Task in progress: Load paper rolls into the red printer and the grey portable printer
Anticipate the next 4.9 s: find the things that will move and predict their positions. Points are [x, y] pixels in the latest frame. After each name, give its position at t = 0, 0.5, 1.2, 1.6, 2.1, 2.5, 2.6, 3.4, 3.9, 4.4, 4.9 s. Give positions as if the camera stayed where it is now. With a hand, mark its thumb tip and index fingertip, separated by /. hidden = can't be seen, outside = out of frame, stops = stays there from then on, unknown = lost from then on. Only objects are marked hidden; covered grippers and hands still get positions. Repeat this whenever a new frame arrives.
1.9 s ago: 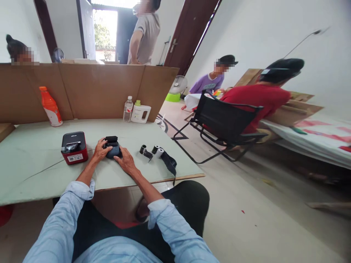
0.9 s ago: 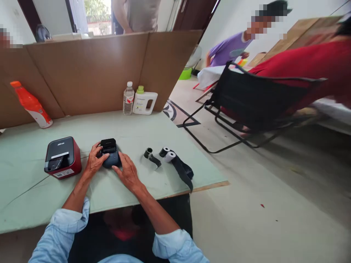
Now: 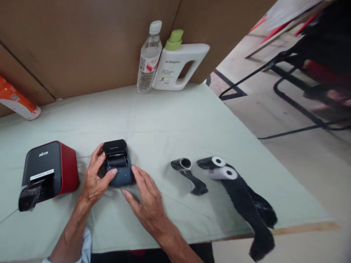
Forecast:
grey portable printer: [117, 164] [120, 176] [117, 192] [114, 200] [109, 212] [114, 204] stops
thin black paper roll: [182, 165] [182, 165] [182, 165] [182, 165] [182, 165] [182, 165] [182, 165] [182, 165] [182, 165] [179, 152] [166, 146]
small white paper roll with grey tail: hidden hidden [112, 157] [111, 155] [111, 156] [109, 155] [108, 156] [134, 189] [171, 168] [173, 175] [165, 165]
left hand: [115, 168]/[112, 151] [113, 167]/[108, 155] [112, 163]/[110, 146] [114, 156]/[116, 154] [110, 151]/[107, 157] [109, 156]/[107, 161] [111, 162]/[111, 156] [126, 179]/[139, 179] [161, 166]/[172, 159] [170, 154]/[184, 146] [155, 144]/[168, 137]
right hand: [125, 188]/[131, 165] [122, 187]/[128, 165] [120, 182]/[123, 163] [120, 181]/[122, 162] [121, 168]/[120, 150] [110, 154]/[109, 154] [111, 154]/[110, 155] [144, 202]/[138, 202] [179, 186]/[170, 183] [174, 183]/[170, 180] [155, 166]/[161, 158]

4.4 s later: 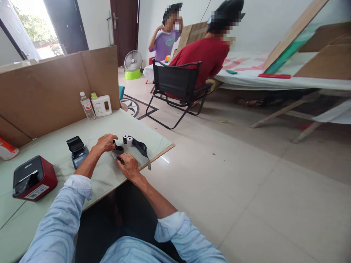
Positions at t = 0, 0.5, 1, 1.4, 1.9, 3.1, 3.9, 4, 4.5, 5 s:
grey portable printer: [79, 153] [79, 153] [79, 153] [79, 153] [79, 153] [79, 153] [74, 165] stops
thin black paper roll: [115, 143] [97, 137] [86, 154] [87, 170] [81, 155] [80, 161] [81, 164] hidden hidden hidden
small white paper roll with grey tail: [116, 156] [110, 152] [113, 151] stops
left hand: [112, 146]/[118, 141] [95, 138]/[100, 135] [83, 156]/[88, 150] [86, 174]/[92, 167] [78, 158]/[82, 154] [81, 163]/[85, 162] [72, 157]/[75, 150] [75, 164]/[78, 157] [84, 176]/[78, 158] [84, 176]/[80, 159]
right hand: [119, 160]/[117, 160] [106, 155]/[108, 150] [108, 153]/[110, 143] [95, 172]/[89, 173] [84, 154]/[80, 156] [83, 160]/[79, 161] [87, 171]/[83, 169] [87, 171]/[84, 170] [87, 175]/[84, 156] [87, 175]/[85, 157]

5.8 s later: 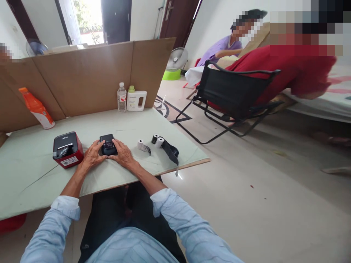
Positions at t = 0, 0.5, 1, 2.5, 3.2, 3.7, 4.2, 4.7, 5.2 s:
grey portable printer: [108, 145] [106, 142] [106, 142] [119, 127] [131, 127] [130, 130] stops
red printer with black lid: [68, 150] [68, 150] [68, 150] [68, 150] [68, 150] [68, 150] [68, 150] [66, 151] [87, 147]
left hand: [105, 156]/[104, 140] [105, 153]/[104, 134] [106, 153]/[104, 135] [120, 138]/[116, 118] [129, 133]/[128, 121] [138, 144]/[142, 139] [122, 143]/[125, 130] [70, 164]/[61, 152] [92, 160]/[81, 147]
right hand: [108, 156]/[110, 138] [106, 155]/[110, 137] [106, 154]/[110, 137] [107, 152]/[111, 154] [110, 152]/[111, 153] [108, 148]/[107, 145] [112, 155]/[111, 153] [77, 163]/[79, 146] [90, 160]/[93, 141]

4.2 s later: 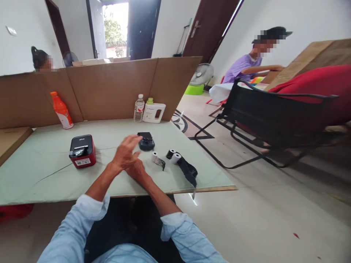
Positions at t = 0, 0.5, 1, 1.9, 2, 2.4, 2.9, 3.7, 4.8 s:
red printer with black lid: [82, 151] [82, 150] [102, 150] [116, 150] [116, 150] [116, 150] [116, 150] [116, 148] [118, 142]
black paper roll with long tail: hidden hidden hidden hidden hidden hidden hidden [115, 152] [115, 143]
left hand: [137, 151]/[142, 139] [84, 163]/[77, 151] [105, 164]/[96, 149] [111, 162]/[109, 149] [111, 162]/[110, 149] [109, 161]/[108, 152] [110, 160]/[108, 153] [111, 158]/[115, 149] [115, 153]/[115, 138]
right hand: [124, 162]/[123, 160] [90, 164]/[94, 147] [103, 163]/[108, 145] [118, 163]/[125, 146] [117, 163]/[125, 146] [117, 163]/[125, 145] [118, 163]/[126, 145] [118, 163]/[125, 146] [119, 142]/[118, 145]

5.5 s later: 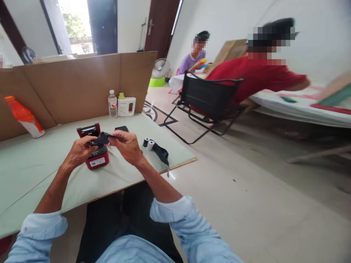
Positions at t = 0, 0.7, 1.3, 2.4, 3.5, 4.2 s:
white paper roll with long black tail: [150, 145] [150, 145] [150, 145] [145, 142] [131, 146] [96, 155]
black paper roll with long tail: [99, 140] [162, 130] [157, 138] hidden [146, 146] [146, 146]
left hand: [98, 147]/[102, 141] [153, 130]/[160, 131] [150, 143]/[156, 139] [145, 143]/[144, 143] [131, 150]/[137, 143] [91, 157]/[94, 155]
right hand: [108, 138]/[109, 141] [180, 143]/[177, 145] [170, 150]/[170, 156] [161, 157]/[160, 153] [145, 152]/[137, 149] [106, 163]/[101, 159]

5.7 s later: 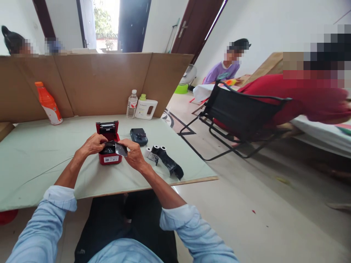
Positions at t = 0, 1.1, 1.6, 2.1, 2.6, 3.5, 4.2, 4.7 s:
red printer with black lid: [109, 145] [109, 145] [108, 142] [110, 146] [109, 147] [91, 145] [80, 147] [79, 145]
left hand: [103, 145]/[107, 147] [102, 144]/[108, 145] [98, 131]/[99, 121] [102, 157]/[103, 142] [102, 157]/[102, 143] [87, 159]/[81, 141] [77, 160]/[68, 145] unknown
right hand: [119, 147]/[114, 146] [115, 149]/[108, 146] [115, 160]/[106, 155] [113, 162]/[109, 149] [117, 157]/[115, 142] [97, 158]/[100, 141] [98, 166]/[97, 154] [99, 163]/[100, 161]

